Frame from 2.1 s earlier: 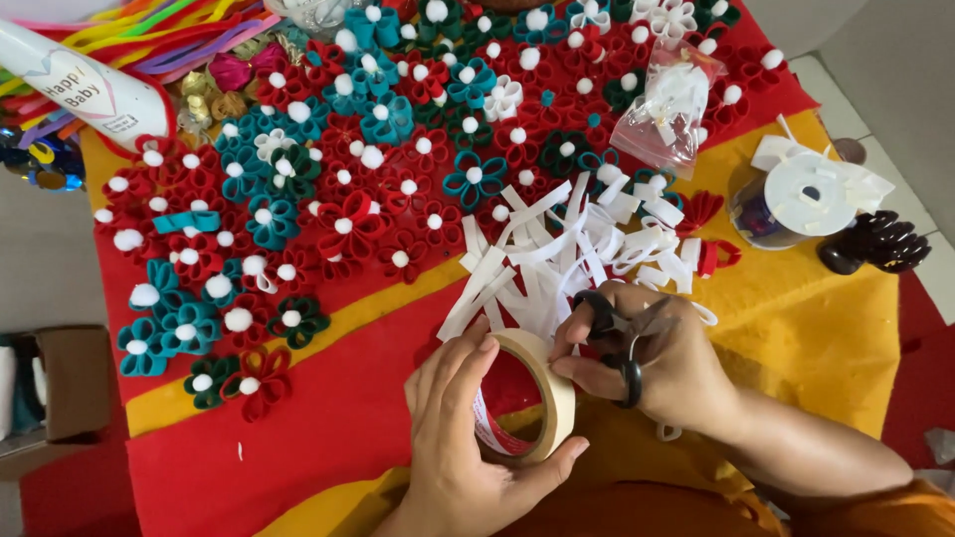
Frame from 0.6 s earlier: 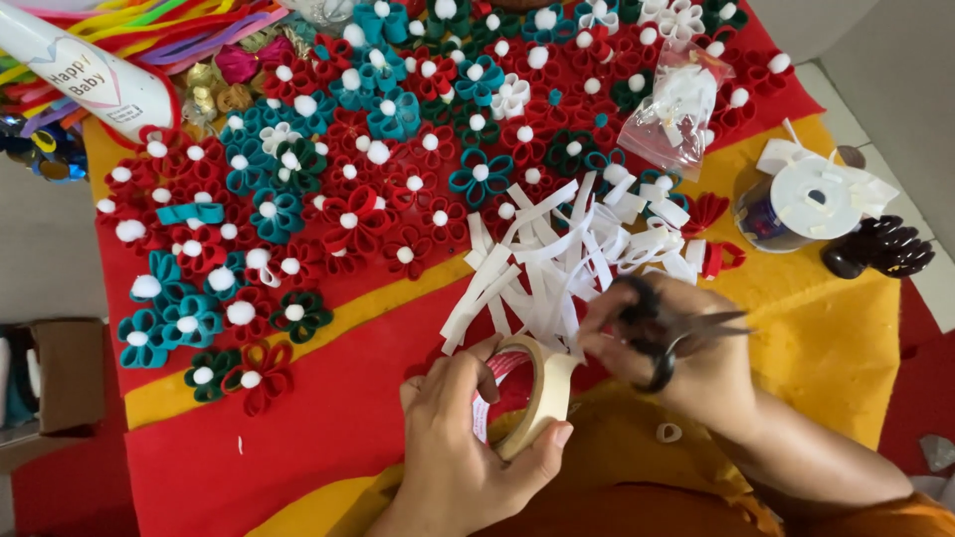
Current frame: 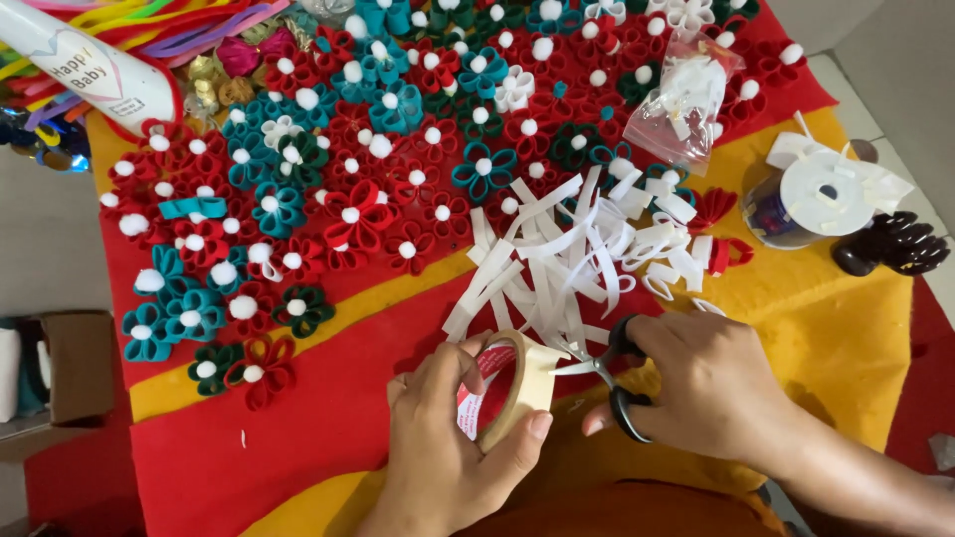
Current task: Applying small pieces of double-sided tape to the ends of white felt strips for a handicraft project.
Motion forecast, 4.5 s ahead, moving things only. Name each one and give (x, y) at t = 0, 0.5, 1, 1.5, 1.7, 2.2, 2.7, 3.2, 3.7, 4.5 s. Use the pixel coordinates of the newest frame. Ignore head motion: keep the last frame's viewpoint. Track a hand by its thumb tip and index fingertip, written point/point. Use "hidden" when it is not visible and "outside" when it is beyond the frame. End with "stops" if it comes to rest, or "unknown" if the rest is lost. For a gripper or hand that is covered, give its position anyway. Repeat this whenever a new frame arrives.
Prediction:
roll of double-sided tape: (510, 392) (514, 394) (517, 394) (519, 393) (519, 393) (518, 399) (452, 372) stops
black-handled scissors: (600, 367) (596, 371) (600, 372) (604, 374) (605, 373) (601, 370) (589, 379) (585, 398) (673, 357) (952, 132)
small piece of tape: hidden hidden hidden hidden (556, 345) (562, 344) (551, 365) (546, 394) (564, 375) (875, 167)
left hand: (538, 421)/(489, 379) (548, 427)/(493, 381) (549, 427)/(495, 367) (550, 425)/(492, 381) (551, 425)/(492, 384) (556, 432)/(490, 351) (534, 406)/(523, 366) (529, 390)/(527, 394) (541, 398)/(553, 379) (533, 433)/(460, 337)
right hand: (589, 415)/(644, 362) (580, 425)/(639, 379) (589, 410)/(641, 386) (602, 394)/(636, 381) (615, 378)/(642, 383) (582, 435)/(644, 380) (573, 434)/(630, 371) (575, 446)/(623, 378) (585, 385)/(604, 358) (877, 160)/(909, 137)

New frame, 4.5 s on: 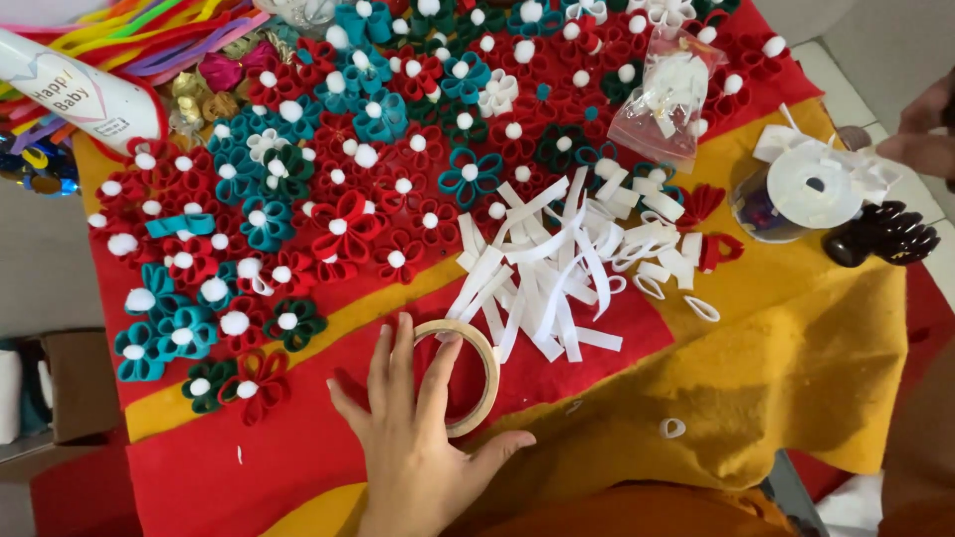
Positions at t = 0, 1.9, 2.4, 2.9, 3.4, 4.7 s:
roll of double-sided tape: (446, 377) (436, 412) (438, 411) (441, 407) (446, 401) (429, 404)
black-handled scissors: (946, 113) (919, 97) (849, 101) (872, 93) (928, 104) (722, 458)
clear plastic bag of white scraps: (667, 95) (667, 95) (667, 95) (667, 95) (667, 95) (607, 442)
white felt strip: (512, 322) (501, 353) (503, 353) (504, 350) (511, 344) (489, 344)
small piece of tape: (870, 152) (829, 141) (802, 154) (801, 145) hidden hidden
left hand: (533, 435)/(456, 340) (482, 454)/(412, 357) (482, 452)/(413, 356) (483, 449)/(413, 356) (491, 445)/(418, 349) (467, 454)/(397, 354)
right hand: (871, 145)/(903, 121) (835, 142)/(868, 131) (806, 160)/(819, 128) (812, 149)/(843, 118) (841, 100)/(866, 58) (680, 441)/(682, 440)

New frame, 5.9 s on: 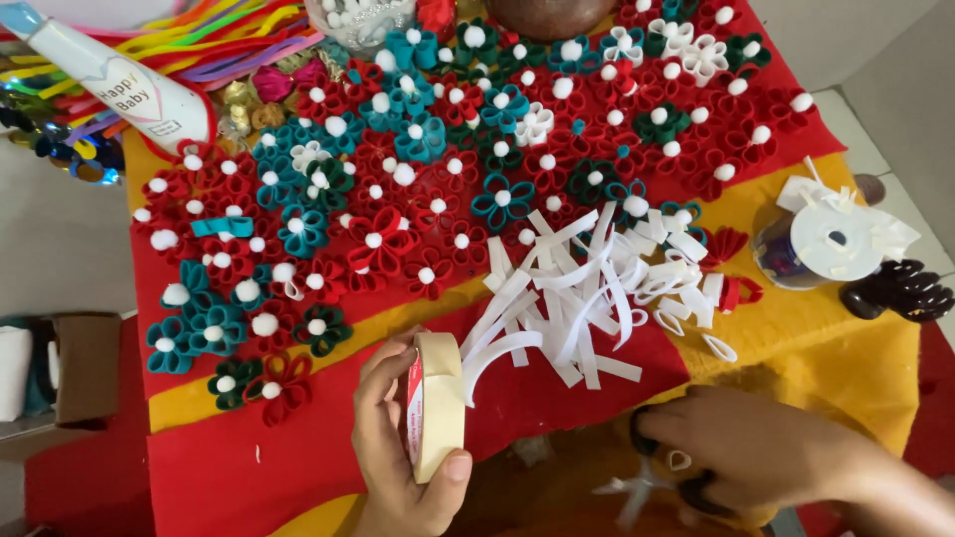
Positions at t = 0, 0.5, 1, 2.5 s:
roll of double-sided tape: (436, 406) (436, 412) (443, 426) (485, 470)
black-handled scissors: (657, 477) (696, 441) (629, 450) (587, 418)
white felt strip: (495, 352) (493, 355) (498, 372) hidden
left hand: (462, 456)/(410, 357) (453, 465)/(415, 355) (467, 487)/(420, 370) (510, 513)/(471, 411)
right hand: (692, 493)/(654, 453) (725, 449)/(654, 400) (649, 516)/(583, 465) (528, 435)/(551, 420)

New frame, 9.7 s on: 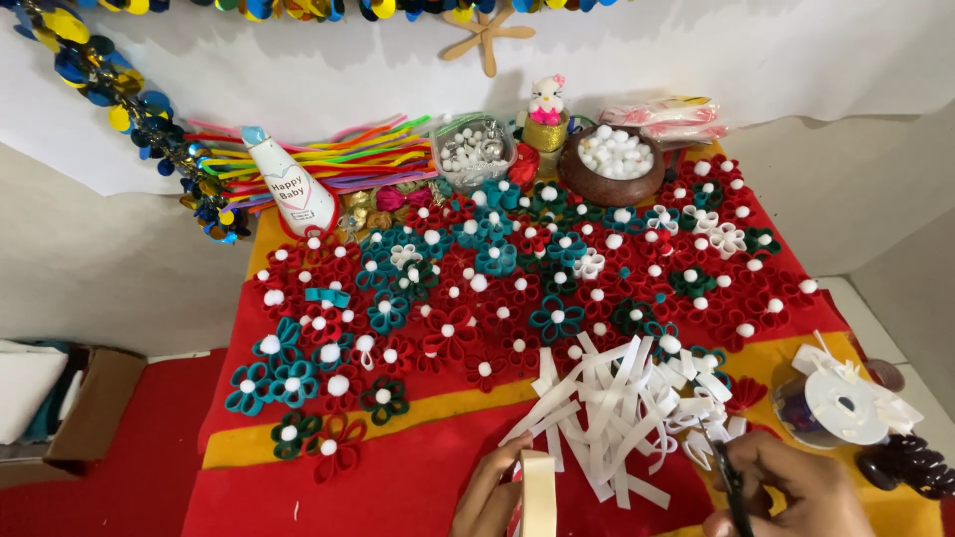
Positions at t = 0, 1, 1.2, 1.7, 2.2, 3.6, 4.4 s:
roll of double-sided tape: (536, 494) (552, 482) stops
black-handled scissors: (725, 474) (638, 478) (639, 474) (641, 471) (642, 470) (646, 470) (652, 475)
left hand: (535, 451)/(534, 454) (568, 500)/(551, 476) (564, 494)/(553, 475) (564, 504)/(546, 475) (576, 532)/(543, 480) (584, 515)/(549, 480) (588, 529)/(546, 480)
right hand: (699, 511)/(725, 492) (628, 517)/(668, 487) (637, 512)/(667, 486) (632, 516)/(674, 482) (636, 522)/(676, 479) (643, 505)/(699, 480) (642, 523)/(700, 482)

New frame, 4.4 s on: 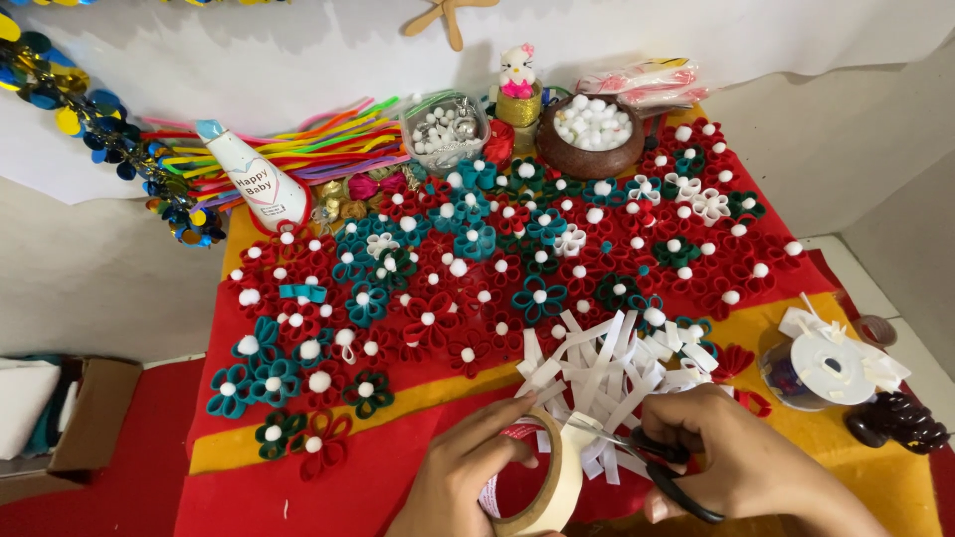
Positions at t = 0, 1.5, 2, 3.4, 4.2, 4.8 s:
roll of double-sided tape: (533, 474) (497, 493) hidden (495, 493) (529, 468) (535, 444)
black-handled scissors: (639, 452) (631, 432) (653, 409) (866, 309) (778, 342) (653, 390)
small piece of tape: (585, 424) (546, 418) (573, 432) (834, 346) hidden hidden
left hand: (569, 516)/(527, 468) (529, 414)/(531, 413) (560, 438)/(570, 430) (502, 471)/(535, 435) (578, 531)/(529, 396) (572, 512)/(543, 373)
right hand: (630, 501)/(687, 457) (613, 489)/(624, 395) (595, 436)/(633, 379) (842, 348)/(849, 299) unknown

